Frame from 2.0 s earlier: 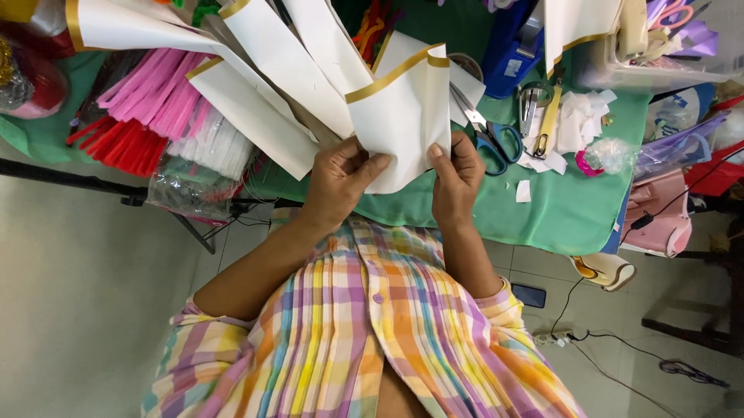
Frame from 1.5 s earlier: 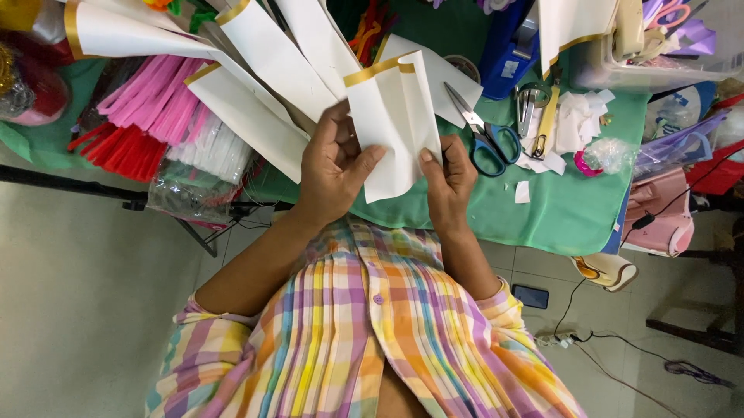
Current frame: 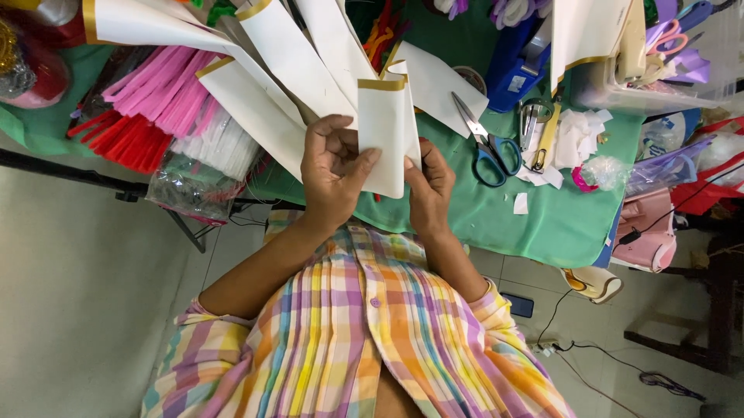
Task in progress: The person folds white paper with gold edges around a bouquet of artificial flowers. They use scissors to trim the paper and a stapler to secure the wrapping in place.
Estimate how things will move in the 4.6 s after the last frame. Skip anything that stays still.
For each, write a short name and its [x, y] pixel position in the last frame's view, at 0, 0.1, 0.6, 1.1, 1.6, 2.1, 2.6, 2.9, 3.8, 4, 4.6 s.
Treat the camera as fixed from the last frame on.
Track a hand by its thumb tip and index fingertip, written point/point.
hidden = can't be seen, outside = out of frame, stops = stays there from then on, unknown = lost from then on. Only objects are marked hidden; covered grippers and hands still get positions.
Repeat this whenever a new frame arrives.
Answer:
small white paper sheet with gold edge: [386, 130] [386, 134] [371, 127] [358, 115] [353, 117] [346, 122] [351, 118] [352, 121] [357, 129] [349, 132] [356, 129]
left hand: [376, 150]/[352, 120] [377, 156]/[357, 121] [352, 150]/[346, 145] [350, 146]/[345, 148] [356, 137]/[349, 142] [348, 132]/[345, 120] [352, 137]/[291, 103] [345, 145]/[313, 133] [354, 151]/[348, 108] [349, 148]/[337, 108] [362, 161]/[334, 105]
right hand: [403, 155]/[399, 157] [407, 155]/[403, 158] [404, 149]/[401, 151] [389, 128]/[386, 134] [378, 138]/[378, 144] [371, 149]/[372, 145] [378, 156]/[375, 151] [382, 159]/[380, 154] [387, 161]/[387, 153] [385, 161]/[384, 158] [404, 149]/[401, 145]

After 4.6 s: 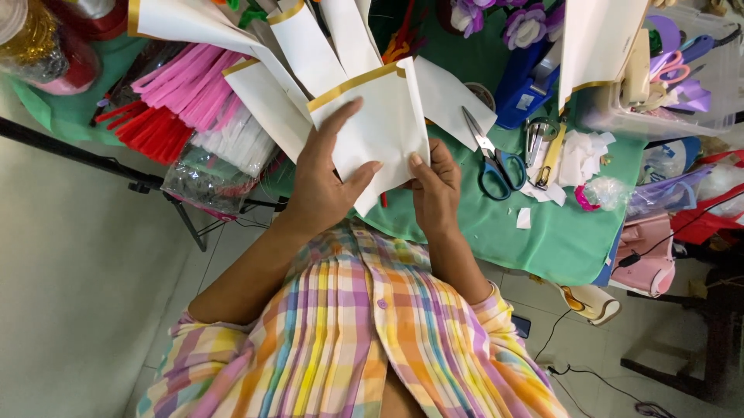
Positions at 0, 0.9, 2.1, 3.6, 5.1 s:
small white paper sheet with gold edge: [372, 131] [370, 157] [371, 145] [361, 138] [439, 99]
left hand: [377, 161]/[356, 105] [395, 108]/[382, 112] [373, 74]/[392, 52] [406, 82]/[418, 78] [396, 147]/[402, 148]
right hand: [415, 155]/[413, 151] [425, 143]/[418, 144] [430, 126]/[427, 126] [412, 137]/[394, 128] [469, 127]/[455, 127]

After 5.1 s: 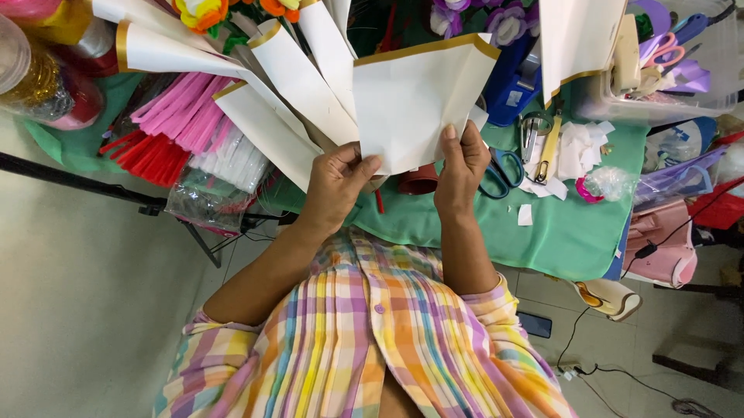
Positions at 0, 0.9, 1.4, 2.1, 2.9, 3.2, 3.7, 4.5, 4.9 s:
small white paper sheet with gold edge: [418, 104] [410, 118] [415, 120] [399, 119] [340, 107] [334, 107] [344, 114] [352, 118] [362, 120]
left hand: [378, 155]/[384, 155] [374, 128]/[376, 142] [406, 149]/[400, 150] [399, 146]/[394, 145] [344, 127]/[335, 134] [334, 130]/[306, 118] [342, 130]/[330, 141] [350, 140]/[341, 146] [364, 146]/[355, 146]
right hand: [453, 129]/[440, 130] [442, 137]/[433, 149] [437, 137]/[432, 156] [419, 146]/[419, 166] [372, 131]/[368, 146] [367, 134]/[365, 148] [368, 137]/[368, 151] [379, 137]/[381, 155] [384, 142]/[382, 157]

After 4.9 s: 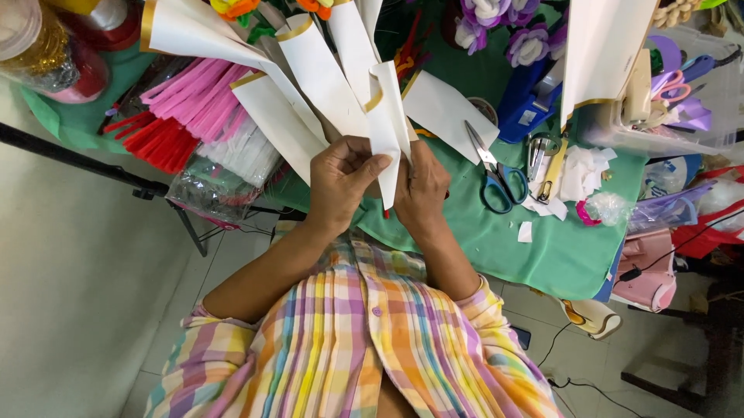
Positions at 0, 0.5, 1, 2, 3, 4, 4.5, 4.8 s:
small white paper sheet with gold edge: [387, 128] [385, 127] [384, 123] [368, 141] [365, 138] stops
left hand: [388, 154]/[378, 153] [388, 140]/[375, 138] [401, 148]/[382, 119] [380, 142]/[376, 113] [343, 152]/[369, 119] [339, 130]/[375, 117] [391, 96]/[359, 108] [353, 110]/[379, 98]
right hand: [405, 151]/[401, 166] [405, 155]/[402, 174] [408, 160]/[407, 173] [390, 113]/[413, 117] [374, 189]/[376, 162] [381, 167]/[377, 165] [382, 163]/[378, 163] [384, 160]/[384, 161]

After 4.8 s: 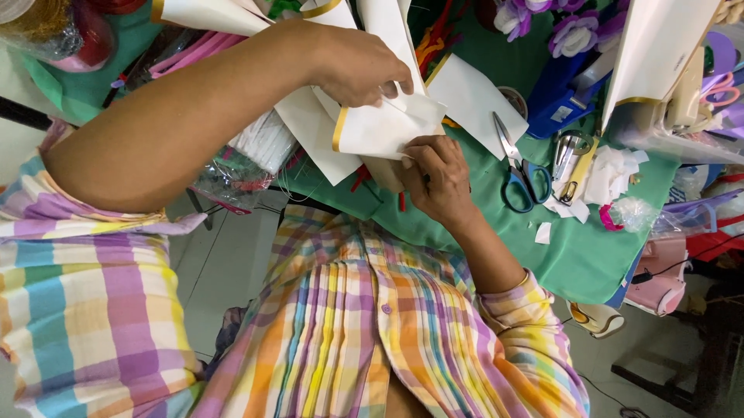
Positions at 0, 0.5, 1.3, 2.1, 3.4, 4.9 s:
left hand: [379, 100]/[406, 88] [396, 146]/[396, 96] [379, 118]/[386, 94] [354, 100]/[360, 112] [368, 106]/[363, 124] [381, 150]/[362, 163]
right hand: [408, 157]/[407, 157] [420, 135]/[418, 138] [421, 122]/[421, 117] [413, 139]/[412, 126] [423, 141]/[423, 129] [387, 165]/[386, 141]

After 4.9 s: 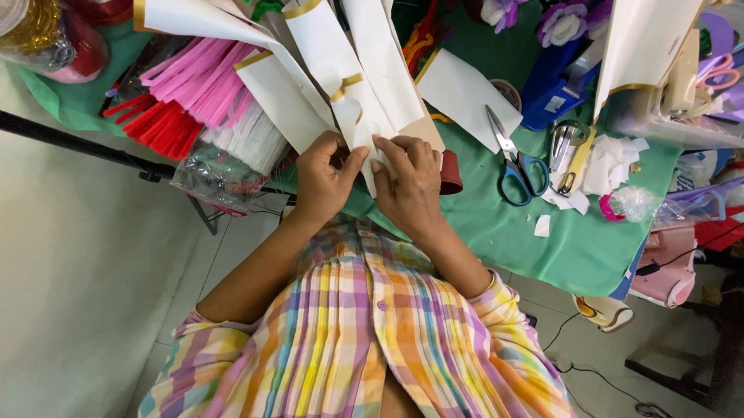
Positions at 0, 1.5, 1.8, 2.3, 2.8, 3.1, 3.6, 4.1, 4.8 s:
small white paper sheet with gold edge: [365, 128] [391, 122] [390, 121] [385, 119] [377, 107] [368, 95] [363, 77] [366, 75] [372, 80]
left hand: [369, 144]/[352, 158] [371, 128]/[377, 139] [373, 128]/[374, 137] [373, 126]/[368, 119] [381, 138]/[362, 90] [367, 122]/[354, 73] [367, 112]/[354, 62] [372, 109]/[356, 58] [376, 114]/[367, 68]
right hand: [378, 160]/[375, 136] [408, 144]/[405, 140] [398, 141]/[399, 142] [393, 133]/[391, 137] [388, 118]/[386, 123] [378, 113]/[376, 110] [371, 132]/[349, 69] [397, 105]/[366, 67] [405, 83]/[364, 37]

